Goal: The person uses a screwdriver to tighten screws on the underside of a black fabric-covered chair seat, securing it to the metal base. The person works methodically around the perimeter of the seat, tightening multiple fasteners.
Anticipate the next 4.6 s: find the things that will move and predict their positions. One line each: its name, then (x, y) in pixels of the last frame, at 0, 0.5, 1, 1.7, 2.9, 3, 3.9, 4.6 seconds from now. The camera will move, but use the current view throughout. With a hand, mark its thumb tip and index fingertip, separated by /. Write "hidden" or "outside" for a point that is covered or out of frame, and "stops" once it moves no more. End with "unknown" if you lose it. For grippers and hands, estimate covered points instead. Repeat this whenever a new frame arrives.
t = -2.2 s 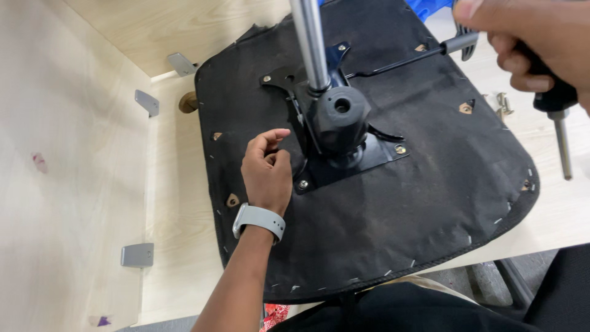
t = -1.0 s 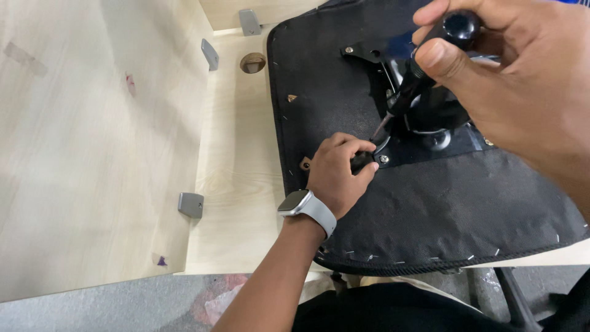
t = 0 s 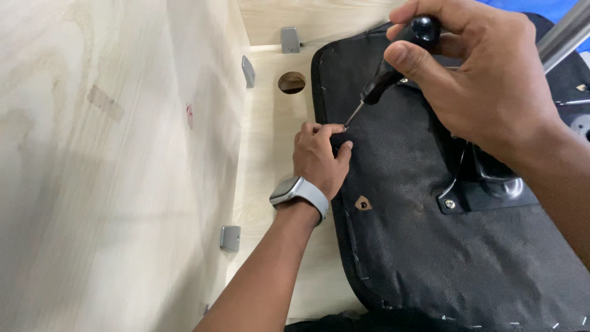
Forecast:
black-handled screwdriver: (387, 74) (377, 65) (375, 59) (356, 61) (363, 57) (362, 57) (354, 56) (350, 54)
left hand: (349, 144)/(338, 129) (347, 139)/(338, 116) (347, 136)/(338, 118) (347, 137)/(340, 122) stops
right hand: (394, 47)/(396, 21) (378, 36)/(385, 21) (376, 34)/(388, 23) (375, 44)/(387, 22) (357, 36)/(364, 3) (366, 37)/(368, 5) (365, 33)/outside (362, 32)/outside

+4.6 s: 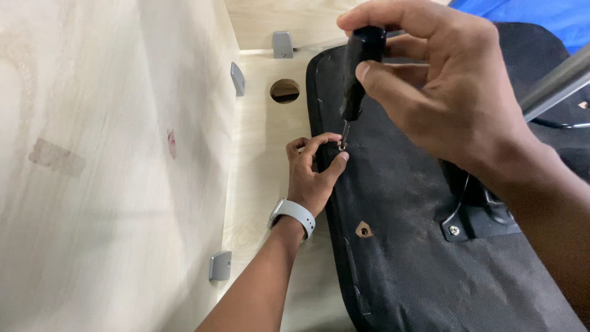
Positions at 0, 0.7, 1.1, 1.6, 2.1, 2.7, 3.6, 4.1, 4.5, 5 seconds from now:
black-handled screwdriver: (355, 88) (352, 92) (354, 92) (351, 92) (352, 97) (362, 98) (355, 98) (354, 91) (348, 84) (350, 81)
right hand: (369, 64)/(352, 23) (356, 79)/(346, 45) (340, 89)/(339, 64) (346, 100)/(338, 68) (352, 95)/(338, 68) (345, 90)/(364, 73) (344, 90)/(338, 59) (337, 92)/(335, 59) (344, 79)/(329, 31) (333, 75)/(340, 30)

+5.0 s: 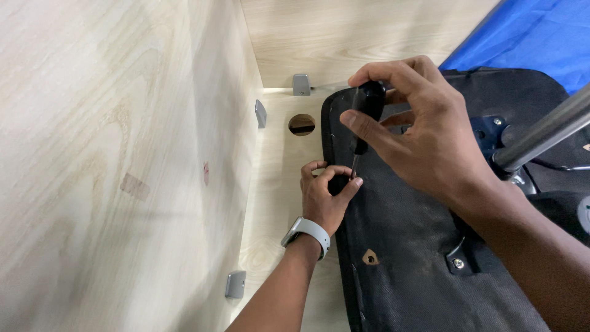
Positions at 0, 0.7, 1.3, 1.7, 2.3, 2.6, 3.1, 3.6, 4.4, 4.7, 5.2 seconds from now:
right hand: (350, 119)/(358, 83) (349, 123)/(359, 83) (371, 112)/(353, 88) (358, 118)/(350, 86) (346, 121)/(354, 84) (364, 118)/(352, 81) (349, 119)/(355, 91) (370, 117)/(364, 81) (370, 118)/(354, 91) (347, 115)/(354, 98) (368, 109)/(362, 78)

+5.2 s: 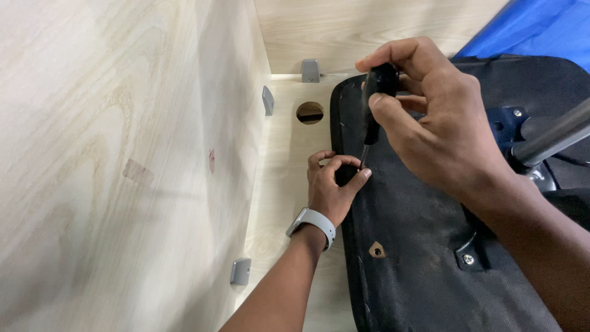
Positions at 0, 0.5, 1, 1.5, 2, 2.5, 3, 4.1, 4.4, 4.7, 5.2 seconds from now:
black-handled screwdriver: (375, 111) (365, 117) (376, 112) (381, 108) (377, 110) (375, 113) (379, 109) (382, 109) stops
right hand: (381, 94)/(376, 60) (355, 106)/(352, 78) (398, 91)/(374, 74) (371, 93)/(387, 57) (392, 95)/(372, 59) (366, 98)/(360, 65) (399, 88)/(375, 65) (376, 83)/(376, 70) (386, 82)/(385, 60) (392, 89)/(380, 63) (380, 94)/(387, 47)

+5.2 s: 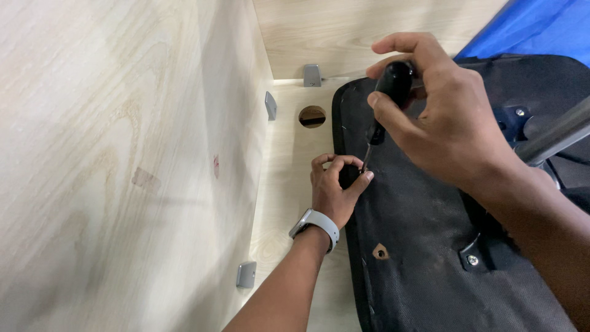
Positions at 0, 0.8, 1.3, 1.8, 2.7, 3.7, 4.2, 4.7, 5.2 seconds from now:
black-handled screwdriver: (384, 111) (379, 110) (381, 110) (378, 109) (376, 113) (372, 122) (371, 116) (377, 118) (374, 112)
right hand: (380, 98)/(385, 52) (371, 96)/(373, 61) (373, 101)/(376, 71) (381, 98)/(373, 48) (390, 96)/(376, 71) (365, 107)/(360, 88) (370, 105)/(361, 65) (390, 100)/(369, 83) (368, 105)/(362, 55)

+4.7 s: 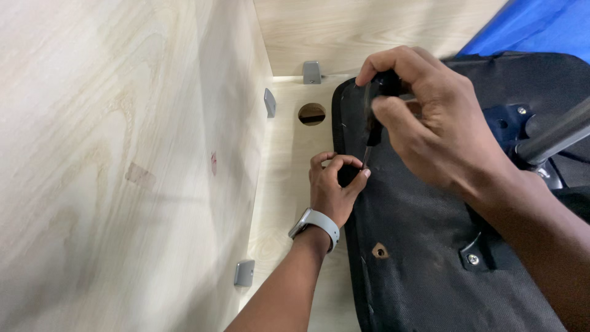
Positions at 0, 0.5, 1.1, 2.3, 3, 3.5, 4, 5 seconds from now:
right hand: (390, 96)/(369, 79) (368, 101)/(362, 50) (364, 101)/(371, 72) (376, 102)/(378, 65) (367, 109)/(370, 80) (373, 106)/(374, 71) (391, 94)/(386, 57) (368, 107)/(380, 73)

